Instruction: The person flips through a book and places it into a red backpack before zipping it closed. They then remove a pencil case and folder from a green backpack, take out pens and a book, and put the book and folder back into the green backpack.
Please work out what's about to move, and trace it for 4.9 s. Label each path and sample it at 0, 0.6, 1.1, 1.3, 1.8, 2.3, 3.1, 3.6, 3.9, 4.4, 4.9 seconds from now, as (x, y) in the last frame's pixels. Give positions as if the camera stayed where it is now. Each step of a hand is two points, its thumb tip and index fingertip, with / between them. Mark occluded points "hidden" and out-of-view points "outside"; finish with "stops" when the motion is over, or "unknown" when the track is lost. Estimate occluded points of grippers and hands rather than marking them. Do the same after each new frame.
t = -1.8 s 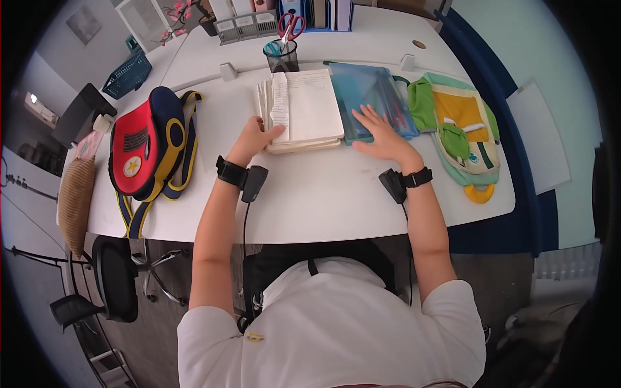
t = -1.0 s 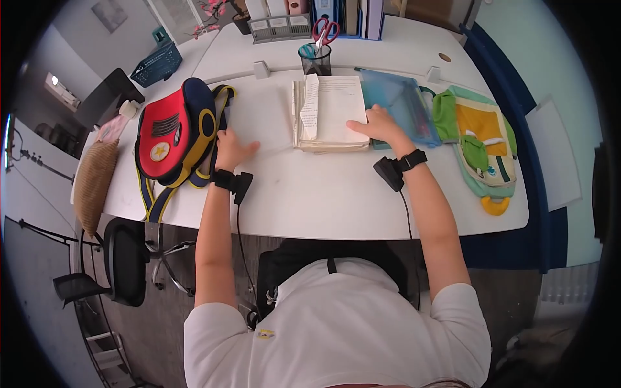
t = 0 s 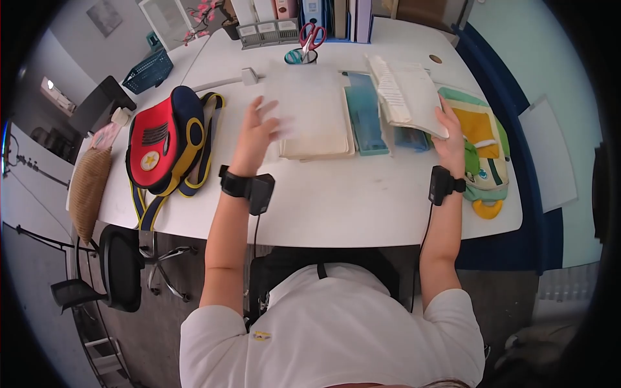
worn book with torn pages and green back cover: (408, 95) (397, 97) (372, 98) (339, 113) (324, 119) (331, 123) (327, 120) (318, 120) (320, 125) stops
clear plastic book cover: (305, 107) (320, 124) (300, 112) (277, 111) (270, 124) (271, 128) (273, 133) (268, 140) (269, 147) (264, 142) (260, 141)
left hand: (277, 118)/(269, 99) (322, 166)/(317, 142) (278, 135)/(276, 132) (276, 140)/(279, 141) (283, 151)/(282, 143) (286, 160)/(279, 140) (288, 127)/(273, 125) (280, 127)/(271, 118) (275, 136)/(264, 114) (268, 129)/(259, 113) (268, 127)/(266, 121)
right hand: (437, 107)/(431, 93) (430, 108)/(424, 94) (404, 107)/(403, 91) (365, 115)/(370, 95) (347, 123)/(351, 102) (354, 128)/(359, 107) (355, 113)/(358, 115) (303, 119)/(298, 105) (291, 134)/(294, 115) (290, 138)/(292, 120) (288, 136)/(286, 118)

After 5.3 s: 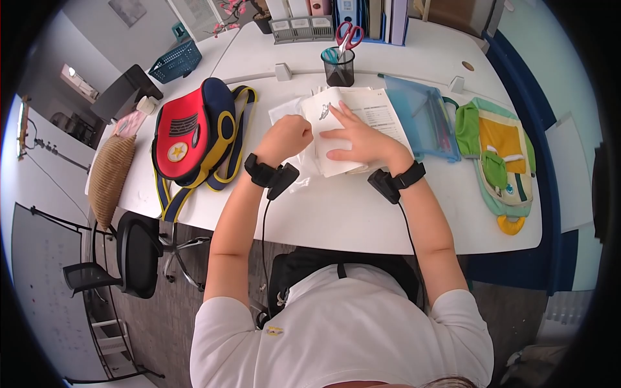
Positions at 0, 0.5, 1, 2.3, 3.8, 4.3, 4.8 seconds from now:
clear plastic book cover: (292, 139) (291, 131) (289, 129) (288, 141) (308, 122) (315, 111) (311, 132)
left hand: (306, 134)/(302, 135) (310, 166)/(310, 165) (312, 170)/(313, 168) (278, 136)/(273, 127) (278, 114)/(316, 105) (319, 111)/(334, 106) (266, 115)/(286, 116)
right hand: (332, 157)/(325, 137) (327, 154)/(326, 133) (329, 150)/(327, 132) (327, 135)/(324, 120) (337, 109)/(322, 107) (331, 110)/(319, 108) (389, 119)/(403, 118)

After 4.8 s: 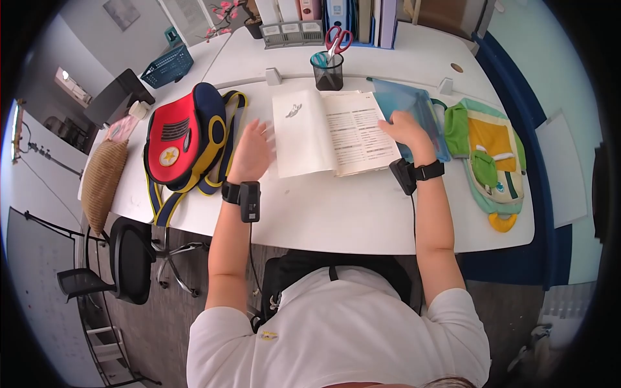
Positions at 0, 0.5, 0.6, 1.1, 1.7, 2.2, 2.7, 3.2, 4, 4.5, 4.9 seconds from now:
worn book with torn pages and green back cover: (335, 133) (341, 130) (346, 127) (345, 125) (314, 124) (315, 130) (312, 141) stops
clear plastic book cover: (300, 135) (308, 133) (313, 132) (357, 118) (357, 118) (357, 118) (357, 118) (357, 112) (358, 127) stops
left hand: (255, 119)/(276, 120) (297, 140)/(285, 122) (301, 138)/(288, 119) (325, 109)/(329, 102) (304, 115)/(312, 108) (295, 127)/(288, 112) (291, 145)/(277, 127) (285, 145)/(272, 129) (283, 145)/(271, 130) (303, 151)/(284, 139) (306, 150)/(277, 140)
right hand: (377, 121)/(392, 120) (376, 117)/(376, 117) (381, 107)/(379, 106) (368, 89)/(354, 91) (310, 137)/(331, 107) (318, 135)/(334, 100) (351, 146)/(357, 118) (340, 143)/(342, 113) (360, 132)/(377, 116) (362, 127)/(393, 116) (369, 125)/(390, 121)

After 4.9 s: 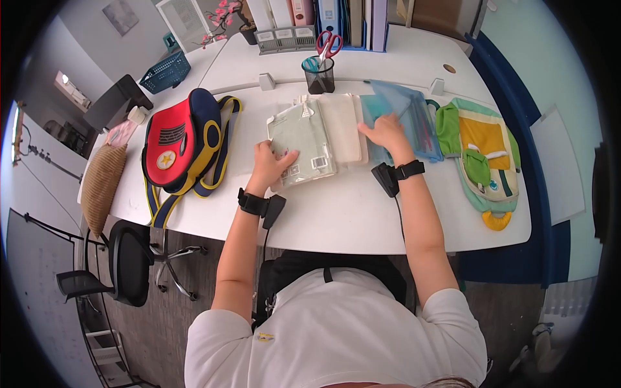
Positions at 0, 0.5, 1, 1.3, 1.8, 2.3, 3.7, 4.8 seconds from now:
worn book with torn pages and green back cover: (302, 143) (299, 143) (300, 138) (302, 139) (307, 137) (311, 137) (314, 137) (316, 138)
clear plastic book cover: (348, 129) (348, 129) (367, 122) (375, 128) (380, 127) stops
left hand: (297, 153)/(270, 143) (287, 149)/(273, 146) (329, 134)/(327, 105) (331, 144)/(331, 124) (344, 146)/(340, 129) (335, 158)/(337, 130) (349, 164)/(342, 128) (338, 157)/(342, 136)
right hand: (359, 127)/(381, 123) (361, 123)/(371, 127) (376, 115)/(376, 97) (381, 120)/(376, 105) (382, 124)/(377, 110) (383, 129)/(376, 117) (389, 135)/(379, 120) (392, 131)/(379, 109)

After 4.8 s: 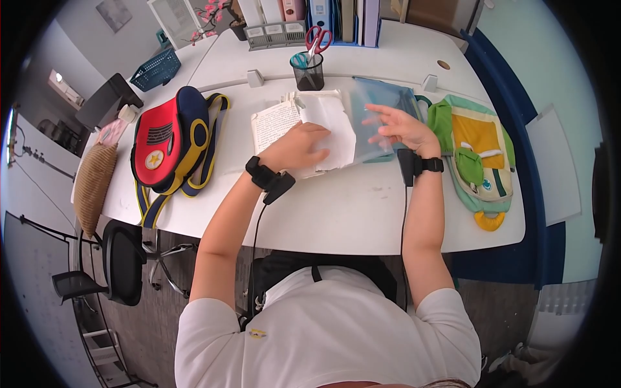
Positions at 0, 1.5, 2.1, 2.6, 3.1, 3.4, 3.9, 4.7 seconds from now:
worn book with torn pages and green back cover: (302, 137) (303, 137) (307, 136) (310, 135) (313, 136) (314, 137) (313, 133) (359, 115)
clear plastic book cover: (370, 129) (358, 116) (362, 113) (349, 114) (351, 117) (357, 125) (361, 116) (371, 118)
left hand: (324, 156)/(329, 134) (322, 141)/(316, 115) (336, 145)/(329, 118) (327, 132)/(322, 106) (330, 140)/(322, 111) (269, 130)/(253, 120) (257, 137)/(260, 137) (352, 148)/(358, 131)
right hand: (380, 130)/(368, 107) (346, 128)/(346, 131) (345, 134)/(347, 133) (351, 130)/(350, 131) (337, 136)/(343, 137) (374, 123)/(387, 116) (369, 110)/(371, 92) (373, 117)/(371, 95)

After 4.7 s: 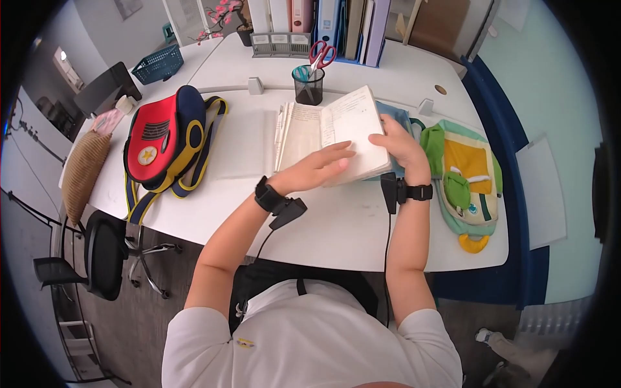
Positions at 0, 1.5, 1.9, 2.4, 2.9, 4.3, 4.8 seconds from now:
worn book with torn pages and green back cover: (355, 134) (402, 143) stops
clear plastic book cover: (367, 138) (403, 146) stops
clear plastic book cover: (246, 144) (241, 119) (294, 135) (289, 122) (282, 116) (330, 139) (323, 136)
worn cream book without a front cover: (304, 133) (310, 140) (310, 138) (303, 121) (363, 108) (397, 113) (392, 109)
left hand: (346, 165)/(352, 150) (249, 134)/(262, 130) (272, 138)/(280, 140) (270, 135)/(278, 136) (258, 129)/(270, 124) (340, 171)/(340, 154) (308, 140)/(311, 126)
right hand: (368, 137)/(368, 115) (320, 150)/(347, 142) (326, 148)/(332, 128) (315, 134)/(319, 119) (388, 111)/(395, 92) (422, 115)/(419, 99) (420, 111)/(416, 96)

